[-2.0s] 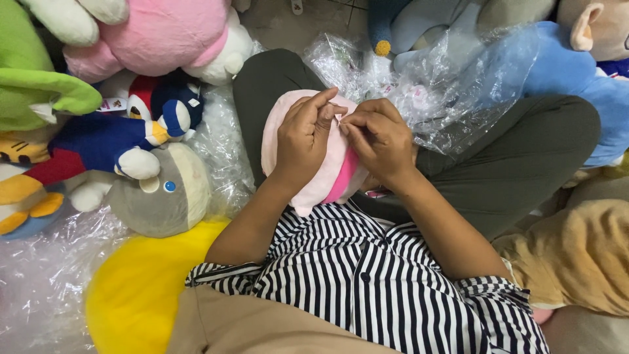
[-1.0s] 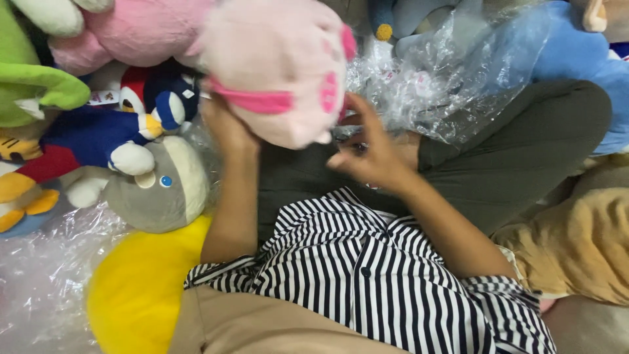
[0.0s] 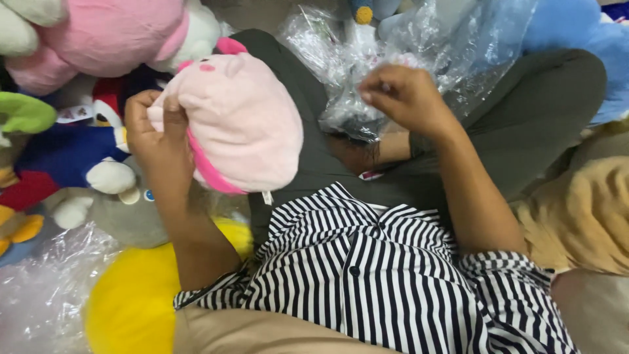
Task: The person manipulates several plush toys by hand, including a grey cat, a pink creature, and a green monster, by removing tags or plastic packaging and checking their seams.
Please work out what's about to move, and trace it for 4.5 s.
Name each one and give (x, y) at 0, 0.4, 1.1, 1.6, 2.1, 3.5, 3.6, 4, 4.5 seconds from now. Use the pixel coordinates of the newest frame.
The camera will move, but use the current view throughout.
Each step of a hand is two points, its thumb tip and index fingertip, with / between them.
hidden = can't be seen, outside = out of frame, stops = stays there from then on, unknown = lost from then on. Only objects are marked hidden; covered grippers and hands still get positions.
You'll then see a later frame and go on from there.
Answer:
pink pig plush with strap: (234, 123) (254, 123) (249, 123) stops
clear plastic bag of tags: (447, 59) (442, 60) (424, 40) (439, 58) (459, 49) (458, 53) (453, 55) (451, 55) (449, 70)
white oval paper tag: hidden hidden hidden hidden (404, 101) (388, 104) (388, 104) (386, 102) (367, 93)
white oval paper tag: hidden hidden hidden (435, 56) (421, 73) (444, 76) (465, 67) (450, 79) (450, 79)
left hand: (179, 95)/(168, 101) (218, 93)/(189, 74) (383, 125)/(394, 102) (382, 130)/(386, 108) (398, 121)/(396, 109) (383, 107)/(380, 97) (385, 109)/(378, 90) (381, 106)/(373, 88) (357, 92)/(356, 72)
right hand: (361, 99)/(357, 90) (415, 100)/(409, 94) (400, 82)/(398, 74) (427, 68)/(438, 77) (412, 89)/(420, 94) (474, 69)/(469, 60) (499, 61)/(498, 50) (503, 69)/(506, 37) (382, 136)/(379, 144)

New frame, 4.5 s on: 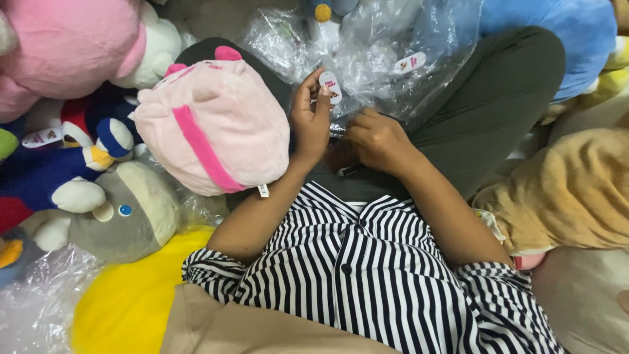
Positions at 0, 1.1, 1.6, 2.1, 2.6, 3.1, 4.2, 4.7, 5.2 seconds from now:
white oval paper tag: (330, 88) (343, 104) (346, 134) (347, 128) (347, 130) (349, 124) hidden hidden hidden
thin black tag fastener: hidden (360, 122) (385, 114) (391, 114) (386, 117) (357, 128) (361, 124) (356, 128) (356, 120)
left hand: (320, 88)/(317, 68) (335, 100)/(338, 91) (346, 125)/(351, 132) (347, 119)/(351, 127) (346, 119)/(351, 126) (346, 119)/(349, 116) (357, 129)/(360, 126) (353, 125)/(355, 125) (328, 163)/(322, 137)
right hand: (351, 130)/(349, 137) (366, 116)/(363, 112) (411, 103)/(404, 97) (437, 100)/(430, 93) (423, 97)/(416, 94) (359, 129)/(362, 127) (363, 126)/(371, 119) (359, 130)/(359, 123) (358, 121)/(359, 116)

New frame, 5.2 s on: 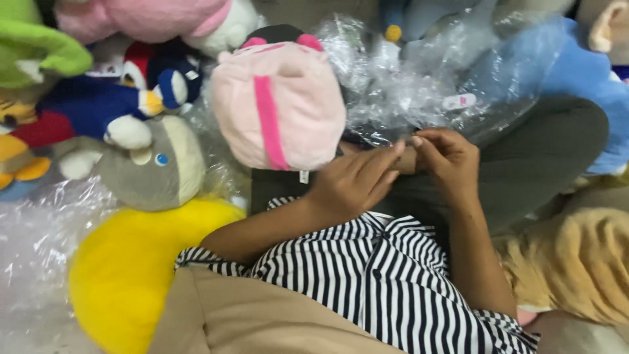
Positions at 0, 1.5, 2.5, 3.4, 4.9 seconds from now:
pink pig plush with strap: (278, 106) (307, 84) (299, 96) (304, 101) (311, 93)
thin black tag fastener: (411, 138) (340, 122) (346, 123) hidden (349, 123)
left hand: (385, 169)/(389, 142) (337, 140)/(325, 146) (320, 125)/(296, 108) (318, 138)/(315, 131) (341, 124)/(343, 117)
right hand: (413, 139)/(414, 135) (343, 129)/(345, 128) (351, 128)/(353, 123) (332, 137)/(332, 137) (356, 130)/(356, 125)

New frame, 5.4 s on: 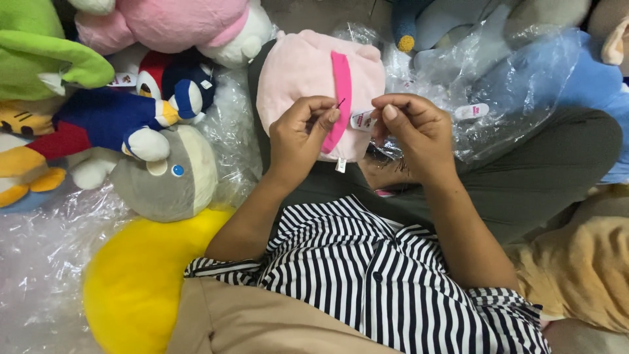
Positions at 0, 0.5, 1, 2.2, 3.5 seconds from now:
left hand: (337, 111)/(334, 101) (330, 105)/(333, 107) (330, 109)/(333, 110) (330, 112)/(333, 113) (328, 112)/(331, 117)
right hand: (386, 109)/(377, 102) (352, 103)/(360, 82) (353, 102)/(348, 95) (344, 107)/(339, 103) (336, 110)/(334, 110)

